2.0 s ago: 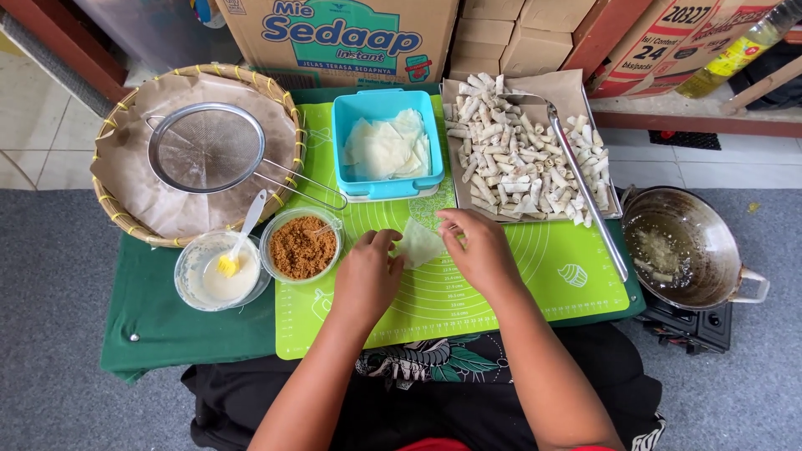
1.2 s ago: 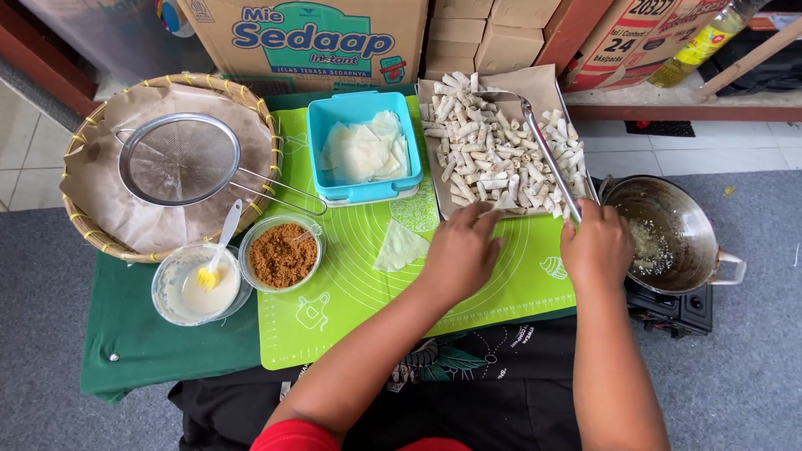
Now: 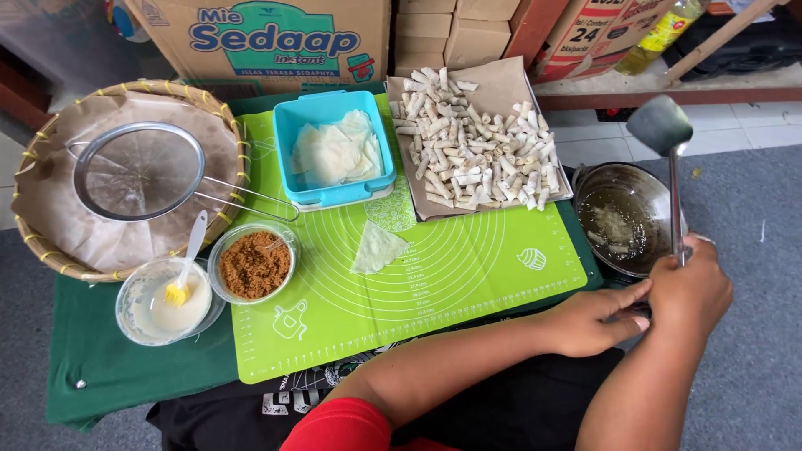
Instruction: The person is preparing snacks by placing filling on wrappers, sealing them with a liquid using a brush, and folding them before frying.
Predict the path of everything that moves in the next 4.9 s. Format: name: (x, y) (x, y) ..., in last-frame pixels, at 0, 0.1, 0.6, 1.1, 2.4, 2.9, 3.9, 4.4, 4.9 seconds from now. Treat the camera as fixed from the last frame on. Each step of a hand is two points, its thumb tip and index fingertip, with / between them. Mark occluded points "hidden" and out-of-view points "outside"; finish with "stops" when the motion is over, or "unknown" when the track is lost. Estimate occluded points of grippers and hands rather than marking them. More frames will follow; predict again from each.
long-handled metal spatula: (674, 182) (675, 197) (664, 243) (638, 239) (637, 256) (636, 253) (635, 255) (641, 249) (673, 232)
left hand: (641, 326)/(648, 280) (649, 335)/(655, 294) (656, 362)/(664, 333) (652, 374)/(663, 344) (663, 399)/(676, 374) (665, 397)/(682, 371) (660, 391)/(672, 354) (666, 398)/(682, 360) (664, 396)/(674, 357)
right hand: (676, 262)/(686, 241) (679, 273)/(688, 257) (675, 310)/(679, 290) (660, 295)/(660, 281) (677, 312)/(660, 313) (676, 301)/(664, 290) (666, 299)/(655, 293) (676, 297)/(666, 284) (694, 296)/(693, 274)

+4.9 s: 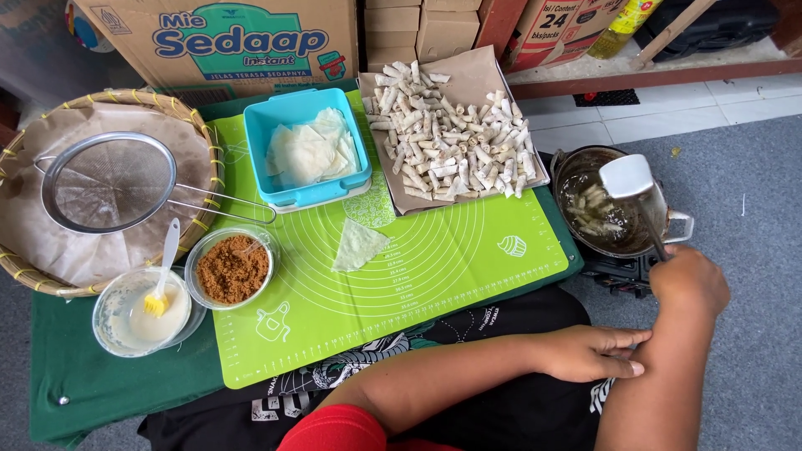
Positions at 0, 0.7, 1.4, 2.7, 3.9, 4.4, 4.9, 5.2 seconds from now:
long-handled metal spatula: (644, 210) (616, 236) (618, 227) (598, 233) (619, 238) (630, 238) (641, 229) (664, 227)
left hand: (637, 371)/(649, 333) (634, 373)/(652, 342) (635, 371)/(655, 340) (636, 352)/(647, 312) (636, 356)/(647, 317) (633, 352)/(647, 315) (636, 363)/(655, 331) (638, 373)/(654, 340)
right hand: (668, 272)/(667, 250) (655, 281)/(641, 282) (652, 266)/(643, 257) (632, 268)/(619, 247) (659, 284)/(646, 259) (702, 269)/(686, 256) (681, 244)/(673, 238) (680, 255)/(680, 241)

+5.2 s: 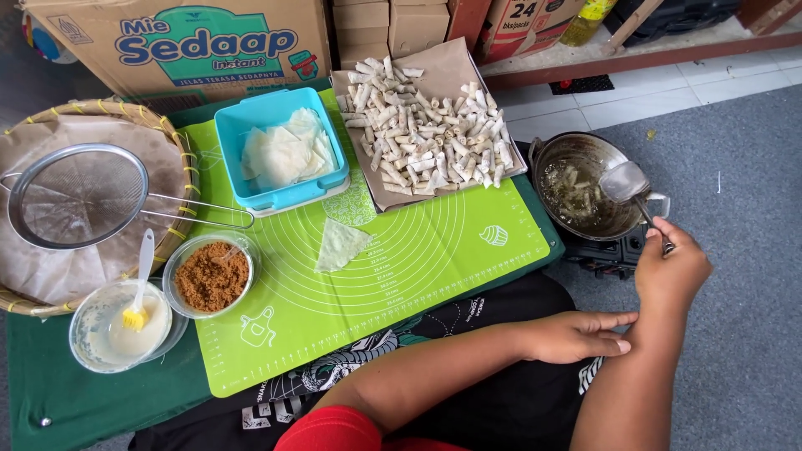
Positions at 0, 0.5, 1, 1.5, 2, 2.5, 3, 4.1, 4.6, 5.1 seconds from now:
long-handled metal spatula: (640, 207) (611, 203) (641, 208) (606, 216) (622, 200) (610, 221) (606, 216) (606, 208) (621, 224) (602, 225)
left hand: (622, 350)/(637, 317) (613, 337)/(627, 306) (616, 341)/(630, 309) (613, 342)/(628, 314) (611, 338)/(629, 309) (608, 341)/(626, 313) (609, 340)/(629, 309) (605, 338)/(624, 308) stops
right hand: (657, 233)/(656, 219) (644, 226)/(633, 217) (654, 233)/(649, 223) (640, 233)/(631, 226) (646, 227)/(641, 213) (641, 231)/(631, 225) (640, 229)/(630, 224) (642, 226)/(634, 221) (645, 231)/(639, 226) (631, 226)/(626, 227)

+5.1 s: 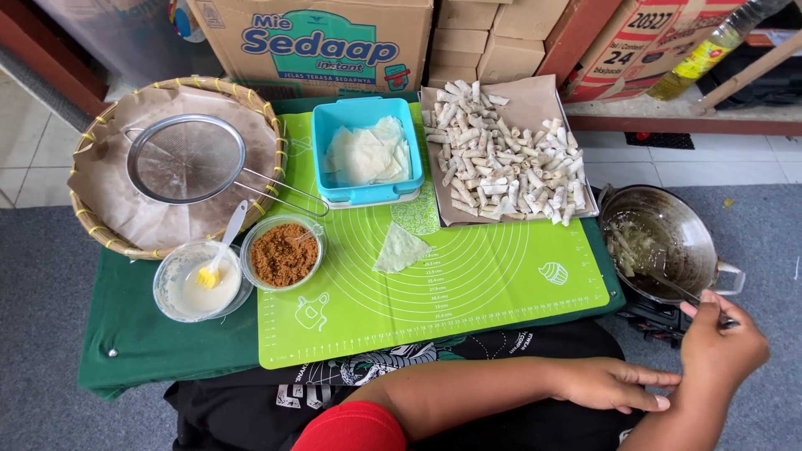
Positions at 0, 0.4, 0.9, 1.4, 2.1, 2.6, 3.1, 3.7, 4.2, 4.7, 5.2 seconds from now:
long-handled metal spatula: (674, 286) (675, 279) (703, 282) (707, 271) (720, 262) (705, 260) (700, 258) (689, 239) (676, 214) (680, 222) (684, 236)
left hand: (661, 404)/(683, 380) (662, 402)/(682, 380) (670, 400)/(689, 376) (671, 395)/(691, 370) (671, 394)/(695, 374) (665, 395)/(687, 377) (658, 389)/(681, 374) (655, 359)/(675, 337) (631, 306)/(654, 284) (630, 323)/(657, 315) (642, 365)/(669, 348)
right hand: (708, 293)/(701, 293) (709, 293)/(703, 289) (728, 306)/(720, 293) (727, 305)/(722, 290) (724, 306)/(720, 285) (710, 306)/(698, 286) (705, 301)/(692, 283) (694, 268)/(681, 256) (672, 233)/(663, 222) (680, 253)/(667, 233) (694, 266)/(679, 247)

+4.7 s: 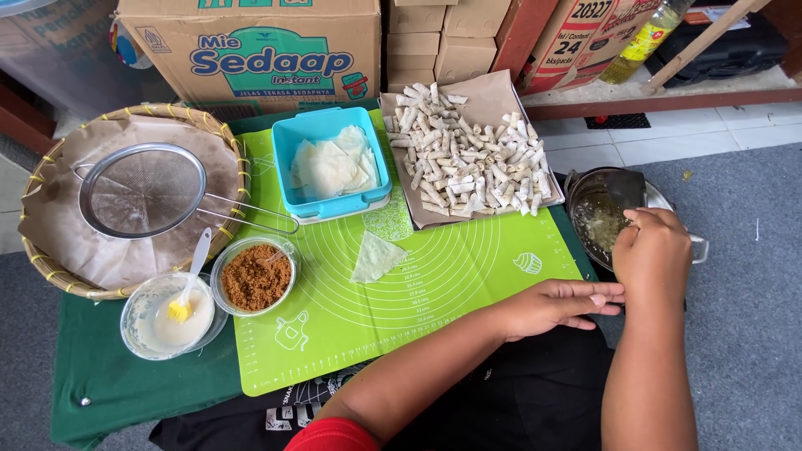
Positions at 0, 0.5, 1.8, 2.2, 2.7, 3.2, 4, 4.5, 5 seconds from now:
long-handled metal spatula: (637, 200) (642, 214) (646, 220) (646, 215) (640, 211) (630, 192) (622, 189) (646, 214) (653, 247)
left hand: (599, 304)/(624, 293) (613, 343)/(638, 323) (628, 386)/(648, 365) (630, 382)/(650, 359) (633, 362)/(655, 333) (612, 310)/(635, 284) (601, 290)/(622, 268) (510, 236)/(518, 209) (456, 221)/(453, 224)
right hand: (640, 230)/(626, 212) (653, 241)/(639, 224) (662, 268)/(648, 248) (662, 268)/(647, 248) (659, 242)/(641, 229) (643, 206)/(628, 197) (639, 199)/(627, 188) (676, 219)/(664, 212) (714, 252)/(695, 259)

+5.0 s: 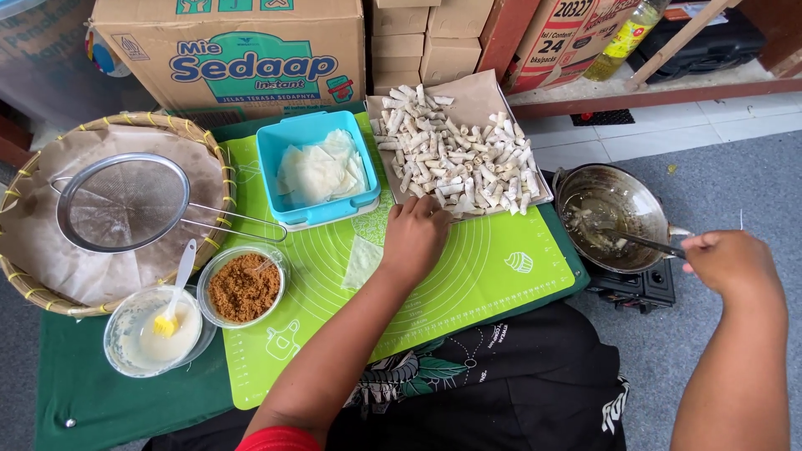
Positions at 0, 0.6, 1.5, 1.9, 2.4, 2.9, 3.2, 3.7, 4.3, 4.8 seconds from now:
long-handled metal spatula: (639, 241) (641, 235) (645, 232) (675, 231) (651, 225) (655, 236) (648, 225) (688, 201) (669, 210) (661, 209)
right hand: (698, 243)/(680, 251) (691, 253)/(688, 261) (697, 262)/(692, 260) (724, 267)/(720, 264) (702, 262)/(702, 259) (701, 270)/(699, 265) (699, 263)/(699, 259) (733, 268)/(735, 247) (708, 274)/(711, 250) (702, 276)/(704, 253)

